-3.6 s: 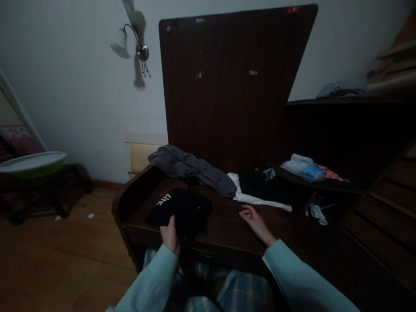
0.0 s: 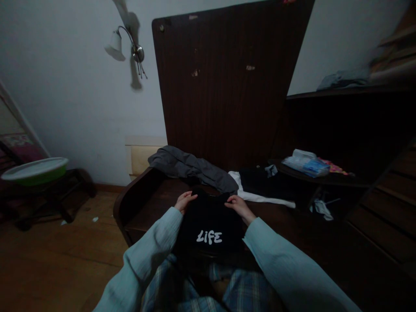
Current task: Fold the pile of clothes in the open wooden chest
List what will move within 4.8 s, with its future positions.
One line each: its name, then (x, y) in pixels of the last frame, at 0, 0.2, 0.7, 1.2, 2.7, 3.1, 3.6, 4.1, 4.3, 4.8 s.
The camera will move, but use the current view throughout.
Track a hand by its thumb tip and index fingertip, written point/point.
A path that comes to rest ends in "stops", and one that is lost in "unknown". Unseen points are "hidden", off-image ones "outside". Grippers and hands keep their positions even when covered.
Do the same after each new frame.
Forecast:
black T-shirt with white "Life" print: (210, 223) (210, 223) (210, 223) (212, 225) (210, 218) (211, 224) (211, 218) (211, 216) stops
left hand: (198, 195)/(195, 194) (198, 197)/(193, 194) (197, 196)/(195, 184) (193, 209)/(189, 200) (189, 200)/(186, 197) (189, 222)/(190, 211) (189, 220)/(189, 216) (187, 218)/(186, 212) (189, 231)/(189, 213) (190, 229)/(188, 210)
right hand: (225, 205)/(229, 202) (225, 203)/(230, 197) (226, 206)/(226, 195) (232, 217)/(233, 206) (228, 202)/(232, 198) (234, 227)/(232, 213) (232, 223)/(231, 216) (234, 220)/(234, 214) (235, 232)/(232, 217) (237, 230)/(235, 222)

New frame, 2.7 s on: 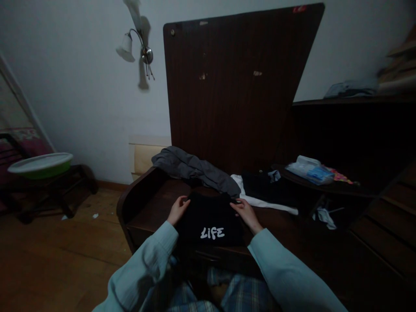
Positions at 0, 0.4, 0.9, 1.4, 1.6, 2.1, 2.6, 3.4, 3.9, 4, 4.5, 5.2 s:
black T-shirt with white "Life" print: (212, 220) (213, 227) (213, 221) (213, 219) (213, 218) (213, 217) (213, 218) (215, 221) (215, 222) (214, 219) (214, 219) (225, 218)
left hand: (191, 202)/(188, 198) (191, 223)/(192, 212) (191, 221)/(190, 217) (189, 219)/(188, 213) (191, 232)/(190, 214) (192, 230)/(190, 211) (189, 235)/(190, 215) (194, 223)/(195, 217) (196, 207)/(197, 202) (196, 205)/(196, 197) (190, 203)/(186, 205) (205, 212)/(204, 197)
right hand: (231, 205)/(234, 202) (236, 231)/(234, 216) (233, 227)/(233, 220) (236, 224)/(236, 218) (236, 236)/(234, 221) (239, 234)/(237, 226) (240, 234)/(239, 226) (236, 218)/(233, 214) (230, 208)/(227, 204) (230, 206)/(227, 201) (234, 205)/(239, 214) (242, 208)/(239, 199)

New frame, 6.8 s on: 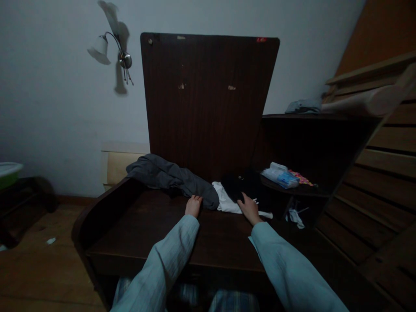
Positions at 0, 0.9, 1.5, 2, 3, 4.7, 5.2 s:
gray T-shirt: (173, 177) (173, 177) (172, 182) (174, 182) (174, 184) hidden (196, 223)
left hand: (199, 201)/(202, 200) (200, 205)/(203, 200) (190, 205)/(195, 203) (176, 205)/(178, 199) (169, 207)/(172, 204) unknown

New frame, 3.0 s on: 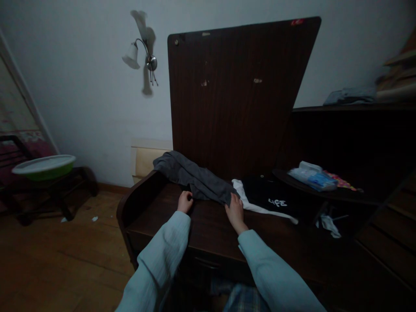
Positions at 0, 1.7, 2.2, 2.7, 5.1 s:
gray T-shirt: (197, 179) hidden (219, 216) (223, 220) (223, 244)

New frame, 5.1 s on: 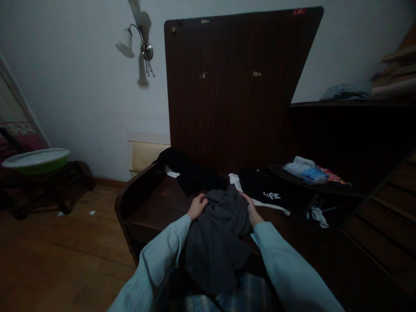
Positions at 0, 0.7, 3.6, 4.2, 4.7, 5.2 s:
gray T-shirt: (218, 234) (218, 229) (215, 237) (211, 237) (211, 224) (211, 210)
left hand: (207, 200)/(207, 202) (185, 189)/(188, 190) (187, 194)/(181, 193) (182, 203)/(184, 197) (169, 177)/(171, 176) (175, 164)/(175, 155)
right hand: (239, 192)/(236, 194) (240, 206)/(237, 207) (252, 193)/(252, 198) (239, 201)/(245, 195) (256, 196)/(257, 193) (255, 167)/(256, 162)

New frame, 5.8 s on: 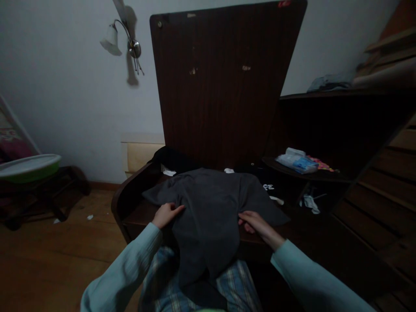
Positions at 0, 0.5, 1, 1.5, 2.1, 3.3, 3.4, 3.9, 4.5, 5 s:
gray T-shirt: (209, 215) (206, 216) (211, 229) (223, 229) (224, 232) (227, 230) (227, 230) (224, 232) stops
left hand: (184, 207)/(176, 215) (168, 187)/(168, 187) unknown
right hand: (238, 214)/(240, 221) (245, 193)/(240, 196) (262, 205)/(257, 205) (287, 223)/(288, 223) (236, 209)/(236, 204) (211, 210)/(209, 200) stops

